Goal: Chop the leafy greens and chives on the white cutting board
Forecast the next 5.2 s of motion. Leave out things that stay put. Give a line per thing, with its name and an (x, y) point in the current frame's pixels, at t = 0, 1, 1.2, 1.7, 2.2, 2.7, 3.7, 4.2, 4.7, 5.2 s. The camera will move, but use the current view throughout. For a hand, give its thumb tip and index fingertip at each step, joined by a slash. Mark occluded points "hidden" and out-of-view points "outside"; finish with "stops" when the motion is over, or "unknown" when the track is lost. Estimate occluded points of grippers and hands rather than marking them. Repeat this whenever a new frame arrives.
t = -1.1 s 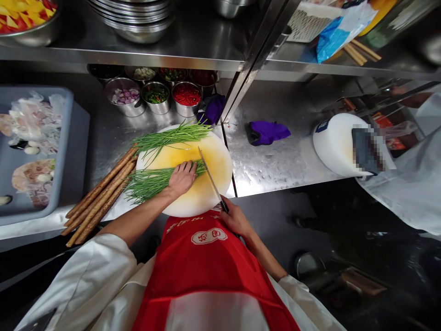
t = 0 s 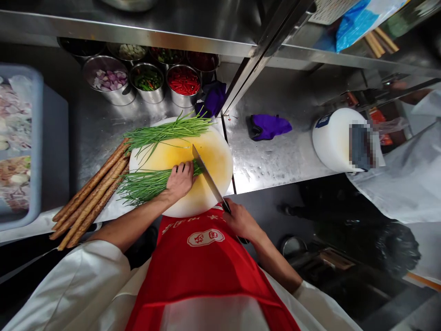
steel cleaver with black handle: (209, 178) (237, 173) (235, 176) (220, 178) (220, 179) (233, 177) (71, 161) outside (25, 138) (220, 174)
small clump of pale green chive ends: hidden (201, 163) (200, 162) (200, 163) (206, 165) (220, 161) hidden hidden hidden hidden
left hand: (196, 177)/(193, 161) (198, 173)/(192, 155) (205, 169)/(198, 156) (201, 167)/(198, 158) (203, 166)/(200, 161) (210, 168)/(209, 169) (52, 138)/(57, 138) outside unknown
right hand: (223, 214)/(217, 203) (246, 206)/(246, 202) (247, 203)/(246, 199) (236, 203)/(227, 199) (238, 204)/(227, 200) (249, 204)/(238, 200) (106, 179)/(98, 180) outside (55, 159)/(51, 162) (227, 218)/(221, 209)

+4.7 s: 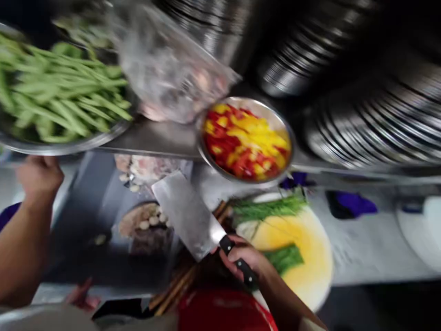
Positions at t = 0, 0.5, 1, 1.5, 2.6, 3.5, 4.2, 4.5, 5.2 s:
steel cleaver with black handle: (191, 219) (369, 299) (355, 309) (347, 303) (319, 282) (320, 280) (323, 290) (312, 276) (320, 293)
bunch of dark green chives: (279, 260) (279, 278) (285, 276) (277, 271) (269, 269) stops
right hand: (230, 259)/(216, 253) outside outside outside (340, 322)/(327, 308) outside/(338, 327) outside outside/(330, 327) outside

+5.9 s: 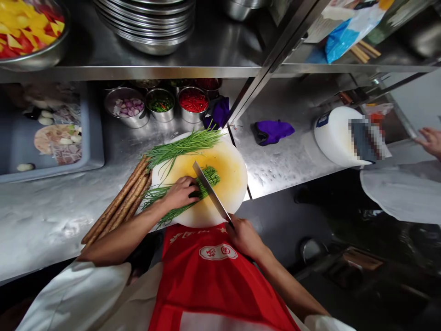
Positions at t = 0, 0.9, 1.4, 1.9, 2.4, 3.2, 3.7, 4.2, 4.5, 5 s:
steel cleaver with black handle: (212, 194) (209, 193) (200, 192) (213, 190) (223, 182) (216, 182) (220, 188) (217, 191) (212, 189) (220, 196)
bunch of dark green chives: (181, 194) (181, 194) (181, 194) (186, 189) (203, 189) (203, 188) (203, 186) (201, 189) (205, 186) (205, 187)
left hand: (197, 198)/(197, 191) (194, 197)/(193, 191) (194, 196)/(196, 192) (193, 192)/(195, 187) (213, 192)/(209, 185) (213, 192)/(210, 189) (210, 194)/(209, 189) (210, 197)/(205, 192) (209, 195)/(207, 193) (207, 201)/(203, 196)
right hand: (226, 223)/(222, 222) (221, 225)/(217, 221) (214, 222)/(212, 218) (228, 214)/(227, 215) (245, 199)/(243, 199) (238, 200)/(236, 201) (242, 206)/(242, 208) (248, 210)/(247, 212) (237, 208)/(236, 208) (244, 215)/(243, 217)

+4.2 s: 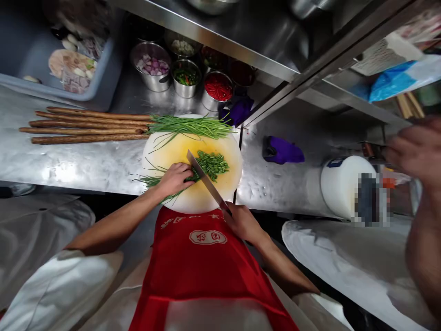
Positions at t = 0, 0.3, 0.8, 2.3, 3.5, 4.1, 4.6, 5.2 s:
steel cleaver with black handle: (207, 180) (203, 176) (207, 186) (196, 184) (193, 190) (195, 185) (194, 182) (192, 180)
bunch of dark green chives: (193, 172) (198, 171) (197, 172) (197, 171) (197, 172) (200, 170) stops
left hand: (198, 182)/(195, 177) (198, 181)/(196, 178) (193, 185)/(192, 179) (189, 189)/(188, 185) (182, 188)/(182, 187) stops
right hand: (228, 210)/(226, 212) (218, 204)/(218, 204) (222, 213)/(220, 215) (209, 213)/(208, 212) (206, 218)/(205, 219) (208, 209)/(205, 208) (215, 214)/(211, 215) (211, 211)/(209, 211)

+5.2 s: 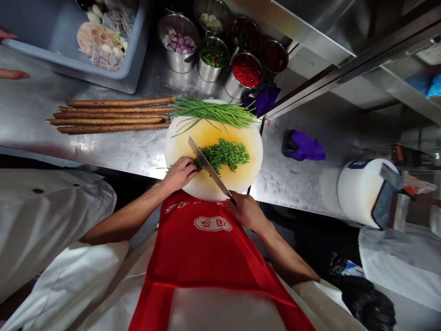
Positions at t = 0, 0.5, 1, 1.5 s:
steel cleaver with black handle: (209, 168) (204, 164) (200, 166) (197, 169)
right hand: (228, 200)/(225, 201) (220, 194)/(218, 194) (216, 196)/(216, 197) (215, 199)/(214, 197)

